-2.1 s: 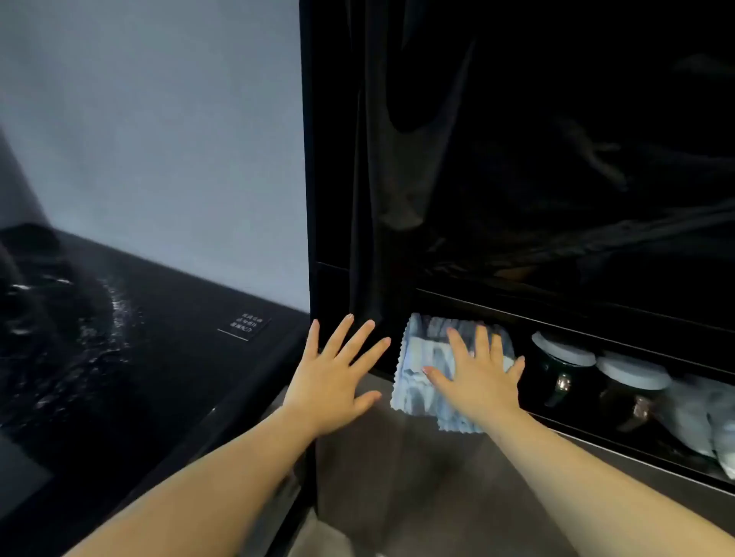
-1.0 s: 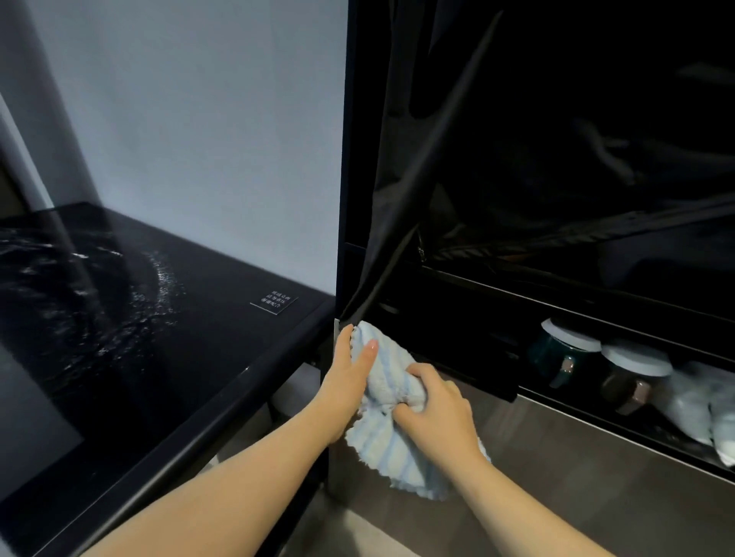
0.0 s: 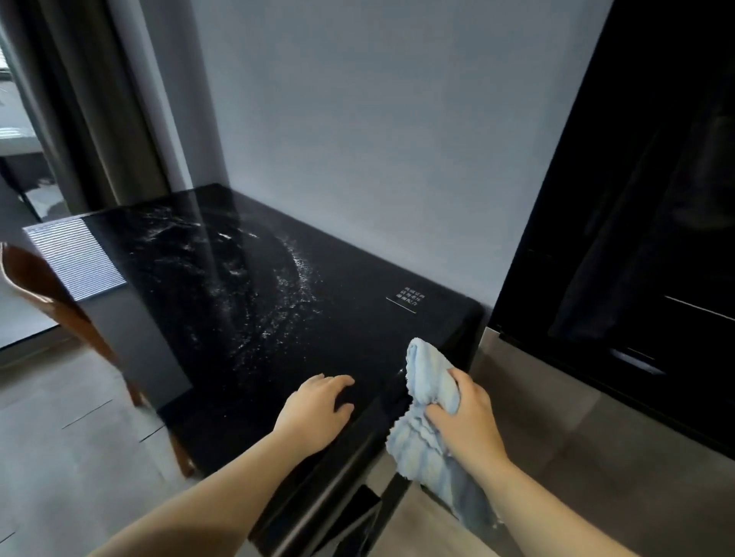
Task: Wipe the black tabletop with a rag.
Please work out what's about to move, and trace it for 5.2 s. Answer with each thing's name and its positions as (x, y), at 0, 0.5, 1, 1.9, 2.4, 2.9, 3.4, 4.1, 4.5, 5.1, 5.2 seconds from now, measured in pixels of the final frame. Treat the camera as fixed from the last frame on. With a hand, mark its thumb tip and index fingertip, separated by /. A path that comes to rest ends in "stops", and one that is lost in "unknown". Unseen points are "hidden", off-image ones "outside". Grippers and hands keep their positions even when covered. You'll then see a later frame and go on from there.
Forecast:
light blue striped rag: (438, 427) (399, 393) (453, 335) (457, 305) (450, 318) (435, 341) (443, 327) (435, 341) (442, 336) (445, 306) (440, 302)
left hand: (352, 398)/(352, 370) (312, 369)/(320, 339) (358, 329)/(354, 314) (368, 341)/(350, 312) stops
right hand: (427, 403)/(442, 366) (379, 378)/(394, 346) (431, 330)/(433, 315) (439, 299)/(444, 294) (436, 311)/(438, 305) (414, 341)/(413, 340) (423, 331)/(424, 311) (416, 361)/(410, 328) (417, 342)/(422, 326) (420, 294)/(426, 281) (414, 283)/(418, 272)

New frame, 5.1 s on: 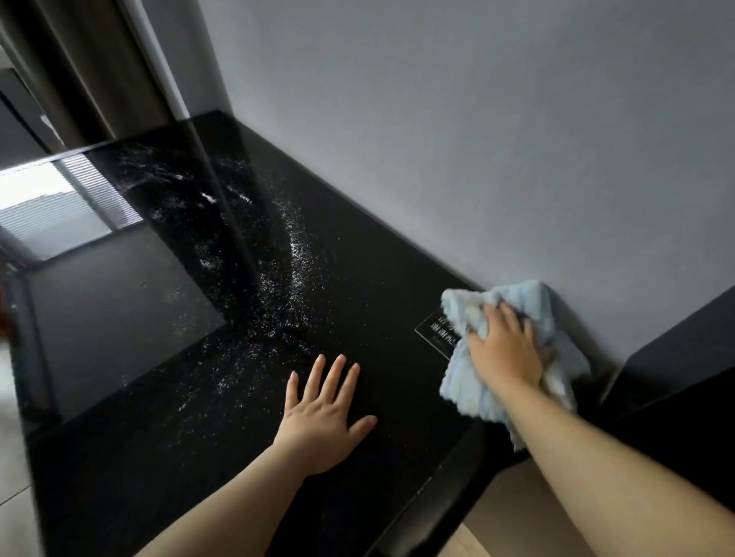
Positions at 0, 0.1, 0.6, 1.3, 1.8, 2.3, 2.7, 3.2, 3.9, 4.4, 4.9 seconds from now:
light blue striped rag: (508, 354) (500, 344) (475, 339) (494, 374) (532, 384) (503, 414) (506, 415) (460, 461) (488, 446) outside outside
left hand: (372, 411)/(352, 355) (372, 411)/(352, 357) (372, 412)/(354, 357) (370, 420)/(352, 355) (370, 414)/(353, 360) (359, 418)/(351, 368) (356, 423)/(349, 374) (347, 439)/(344, 388) (334, 459)/(341, 409) (255, 536)/(286, 480) outside/(246, 514)
right hand: (468, 329)/(482, 303) (460, 308)/(471, 285) (433, 327)/(431, 305) (463, 351)/(451, 333) (495, 369)/(510, 339) (461, 404)/(474, 371) (459, 411)/(472, 379) (412, 477)/(413, 440) (445, 432)/(456, 391) (337, 540)/(357, 487) outside

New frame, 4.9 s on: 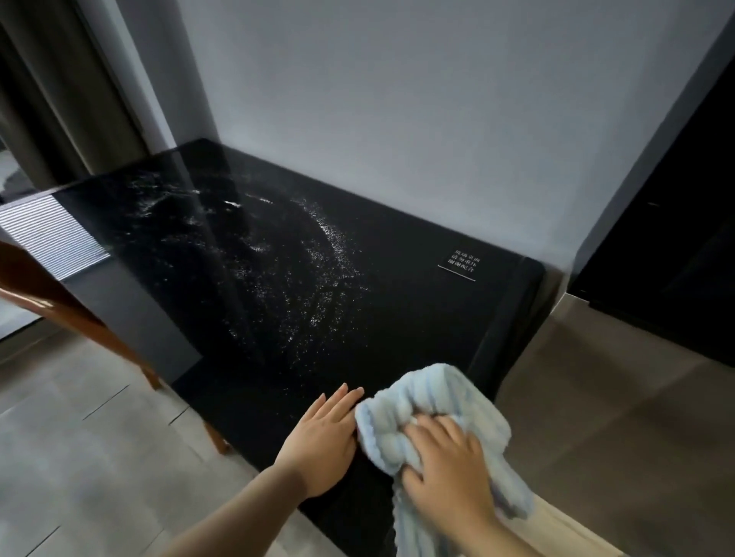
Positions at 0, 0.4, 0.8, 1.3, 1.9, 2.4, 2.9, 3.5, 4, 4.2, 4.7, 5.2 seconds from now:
light blue striped rag: (439, 454) (445, 467) (447, 478) (445, 480) (404, 509) (330, 502) (450, 406) (415, 373) (386, 360) (453, 350) (476, 344) (424, 320)
left hand: (357, 421)/(372, 385) (360, 426)/(367, 385) (358, 439)/(361, 393) (346, 455)/(357, 412) (267, 444)/(277, 396) (260, 420)/(267, 372) (304, 347)/(304, 310) (332, 333)/(324, 301) (319, 320)/(325, 301) (316, 317)/(326, 301) stops
right hand: (401, 455)/(394, 416) (407, 481)/(392, 441) (412, 500)/(393, 469) (405, 484)/(392, 463) (356, 480)/(376, 437) (265, 477)/(292, 464) (397, 360)/(428, 355) (377, 343)/(382, 342) (356, 347)/(358, 341) (436, 335)/(465, 317) (456, 310)/(466, 305) (397, 299)/(404, 289)

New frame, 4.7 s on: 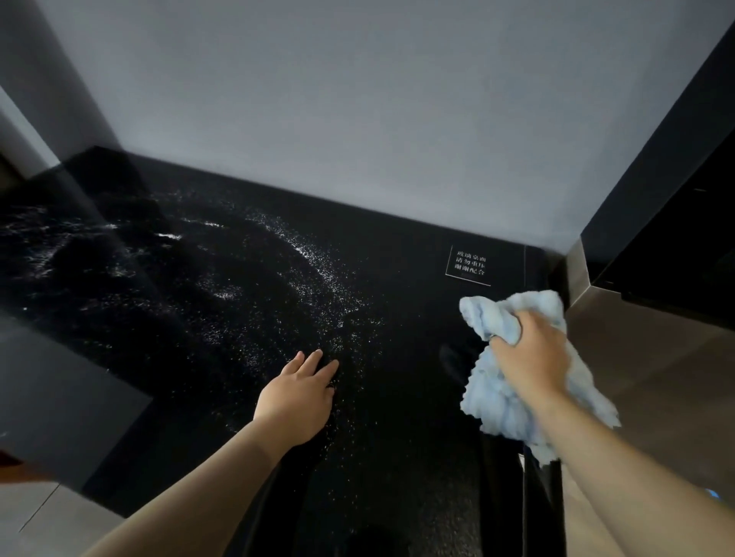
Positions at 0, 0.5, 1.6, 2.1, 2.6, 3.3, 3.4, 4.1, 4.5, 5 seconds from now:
light blue striped rag: (528, 370) (462, 352) (471, 407) (437, 455) (425, 485) outside outside outside outside outside
left hand: (331, 379)/(337, 348) (329, 379)/(338, 347) (330, 384)/(332, 350) (322, 400)/(327, 364) (316, 415)/(325, 377) (219, 481)/(220, 413) (217, 485)/(220, 417) (218, 493)/(227, 417) (219, 489)/(233, 425) (218, 470)/(231, 417)
right hand: (496, 335)/(502, 323) (425, 332)/(428, 317) (410, 381)/(421, 362) (385, 463)/(387, 445) (364, 482)/(356, 456) (462, 526)/(502, 528) (385, 531)/(427, 529) outside/(310, 520) outside/(253, 555) outside/(315, 509)

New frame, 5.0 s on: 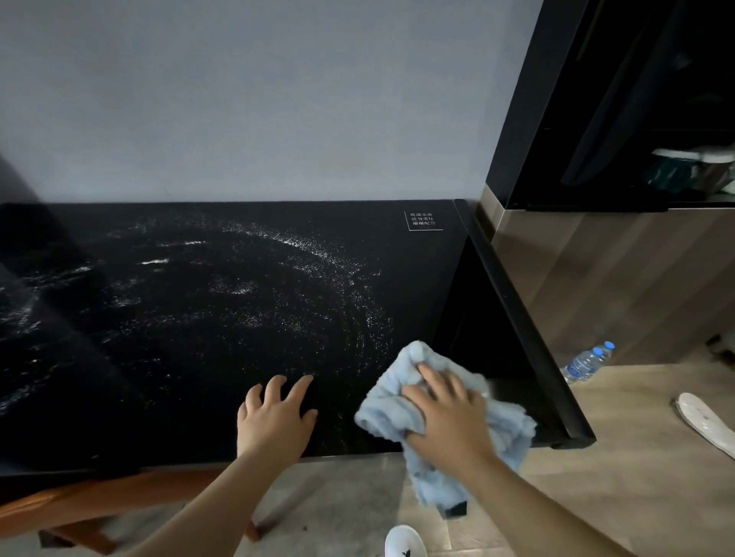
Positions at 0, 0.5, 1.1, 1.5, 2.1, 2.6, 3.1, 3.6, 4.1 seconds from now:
light blue striped rag: (442, 421) (507, 368) (531, 331) (519, 310) (454, 325) (421, 356) (405, 400) (391, 410) (362, 418)
left hand: (315, 401)/(306, 365) (359, 351)/(342, 308) (401, 317)/(384, 281) (388, 313)/(368, 280) (295, 353)/(270, 330) (254, 376)/(226, 346) (245, 393)/(230, 357) (226, 389)/(234, 361) (214, 396)/(222, 365)
right hand: (402, 432)/(398, 396) (467, 354)/(478, 325) (528, 299)/(550, 301) (508, 286)/(526, 274) (407, 321)/(405, 294) (371, 358)/(387, 325) (354, 390)/(381, 357) (338, 412)/(362, 370) (314, 423)/(328, 379)

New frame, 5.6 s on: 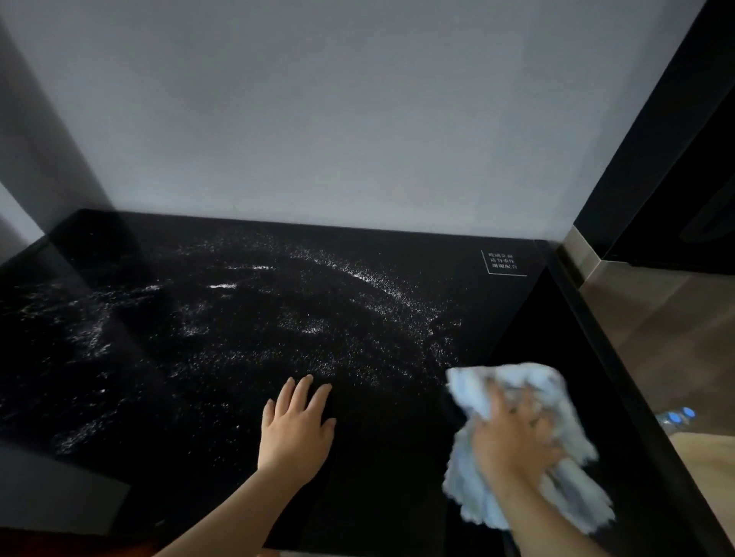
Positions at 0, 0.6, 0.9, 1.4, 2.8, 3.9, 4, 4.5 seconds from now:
light blue striped rag: (523, 444) (487, 391) (547, 368) (521, 351) (447, 337) (462, 280) (502, 284) (464, 271)
left hand: (332, 410)/(324, 373) (353, 361)/(332, 335) (357, 359)/(334, 332) (363, 358)/(334, 313) (369, 329)/(321, 299) (372, 330)/(343, 280) stops
right hand: (476, 404)/(493, 370) (436, 396)/(444, 357) (508, 346)/(524, 329) (486, 329)/(512, 302) (415, 340)/(405, 316) (449, 266)/(449, 245) (476, 259)/(492, 247) (444, 253)/(445, 240)

